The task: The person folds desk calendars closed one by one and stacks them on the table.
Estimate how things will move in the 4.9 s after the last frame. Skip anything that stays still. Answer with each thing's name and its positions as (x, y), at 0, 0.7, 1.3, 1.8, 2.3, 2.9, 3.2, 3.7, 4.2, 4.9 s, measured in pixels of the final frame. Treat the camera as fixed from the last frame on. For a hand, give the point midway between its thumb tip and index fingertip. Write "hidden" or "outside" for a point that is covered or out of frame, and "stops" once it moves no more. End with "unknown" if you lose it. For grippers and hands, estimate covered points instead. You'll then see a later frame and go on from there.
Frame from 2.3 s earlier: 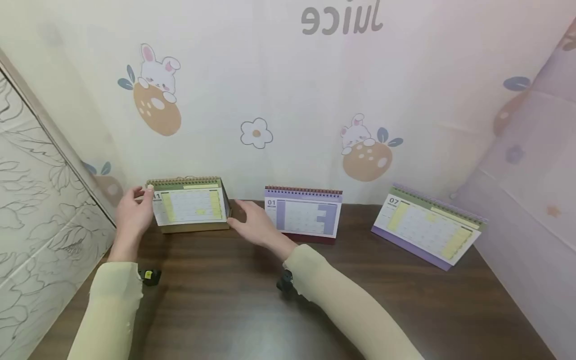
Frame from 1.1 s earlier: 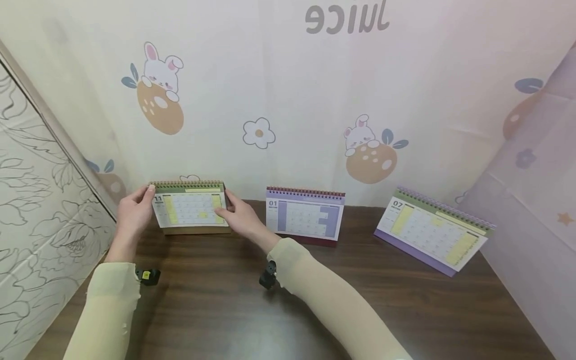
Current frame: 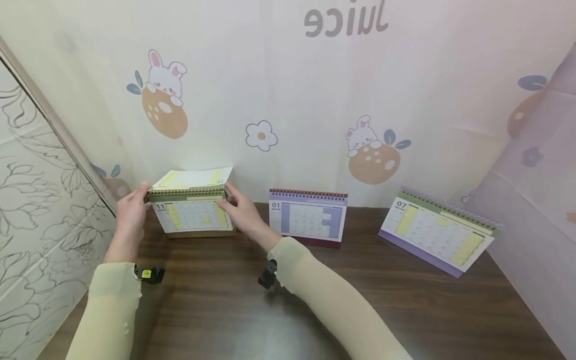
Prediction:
left hand: (155, 182) (149, 176) (144, 177) (140, 184) unknown
right hand: (228, 190) (227, 186) (230, 186) (232, 193) (235, 199) (236, 208) (238, 210) (241, 203) (240, 201) (236, 203)

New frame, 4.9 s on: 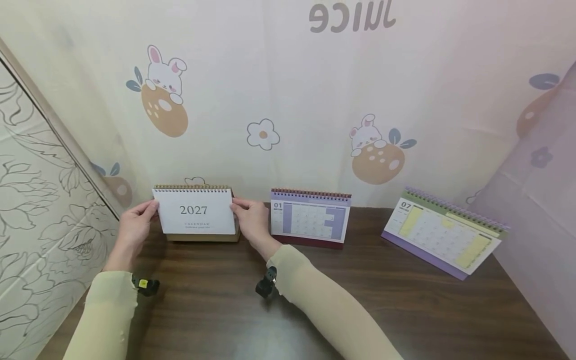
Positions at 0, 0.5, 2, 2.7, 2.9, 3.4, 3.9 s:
white desk calendar with tan base: (195, 213) (189, 222) (296, 259) (320, 270) stops
left hand: (163, 200) (153, 210) (260, 248) (285, 258) (286, 260) (284, 270) (282, 278)
right hand: (237, 203) (236, 212) (354, 247) (378, 260) (376, 263) (377, 274) (374, 283)

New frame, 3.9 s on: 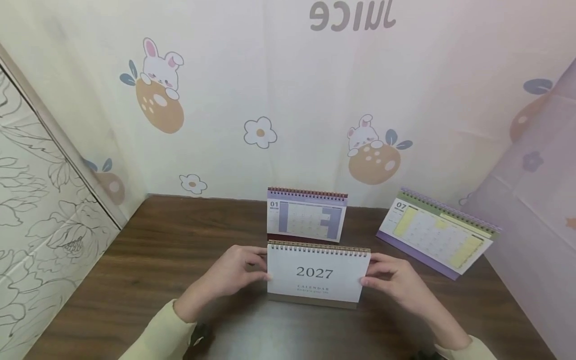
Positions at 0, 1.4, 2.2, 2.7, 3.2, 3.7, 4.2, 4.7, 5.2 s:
white desk calendar with tan base: (316, 274) (314, 267) (312, 266) (308, 277) (306, 286) (305, 290) stops
left hand: (278, 278) (275, 279) (275, 271) (274, 261) (275, 271) (275, 276) (275, 277) (272, 283) (287, 312)
right hand: (369, 282) (365, 287) (363, 281) (359, 272) (355, 281) (353, 284) (353, 285) (352, 287) (340, 314)

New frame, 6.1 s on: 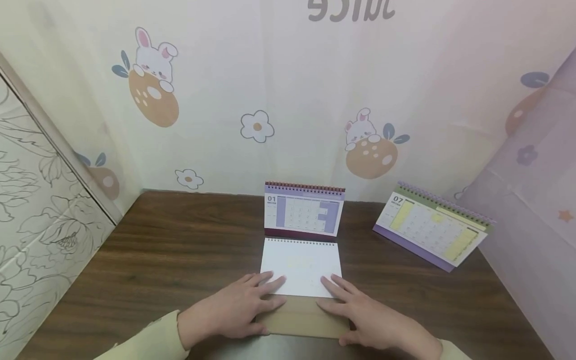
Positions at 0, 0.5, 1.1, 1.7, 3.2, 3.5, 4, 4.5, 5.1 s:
white desk calendar with tan base: (301, 285) (301, 285) (302, 284) (303, 286) (220, 287) (209, 287) (187, 284) (178, 279) (177, 278)
left hand: (287, 318) (288, 316) (268, 279) (270, 287) (188, 288) (175, 289) unknown
right hand: (334, 323) (336, 321) (358, 287) (353, 293) (272, 294) (261, 295) (238, 293) (226, 290) (241, 272)

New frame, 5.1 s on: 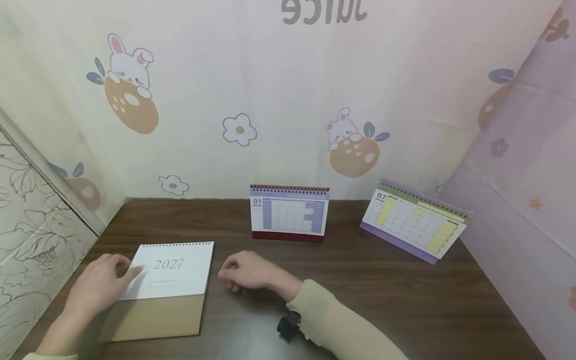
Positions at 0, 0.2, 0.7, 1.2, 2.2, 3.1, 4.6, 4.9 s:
left hand: (142, 267) (165, 261) (219, 242) (241, 206) (262, 196) (265, 193) (257, 181) (257, 182)
right hand: (228, 277) (247, 267) (297, 254) (345, 227) (339, 202) (340, 198) (342, 183) (342, 181)

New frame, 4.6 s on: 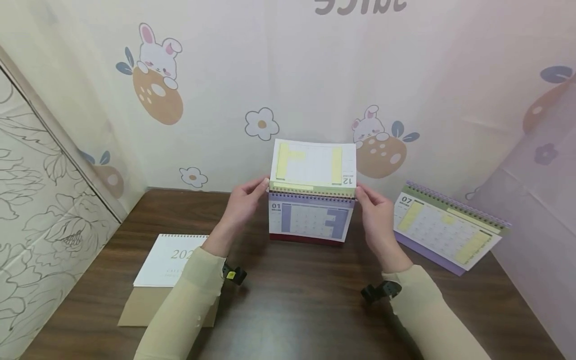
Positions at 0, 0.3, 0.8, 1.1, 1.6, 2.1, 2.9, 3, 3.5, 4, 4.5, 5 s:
red desk calendar: (311, 205) (311, 204) (311, 209) (311, 212) (313, 216) stops
left hand: (278, 178) (278, 178) (279, 183) (278, 189) (279, 198) (280, 201) (281, 201) (281, 202) (282, 212) (283, 215) stops
right hand: (366, 184) (367, 182) (369, 192) (371, 197) (369, 203) (363, 205) (364, 205) (364, 205) (359, 212) stops

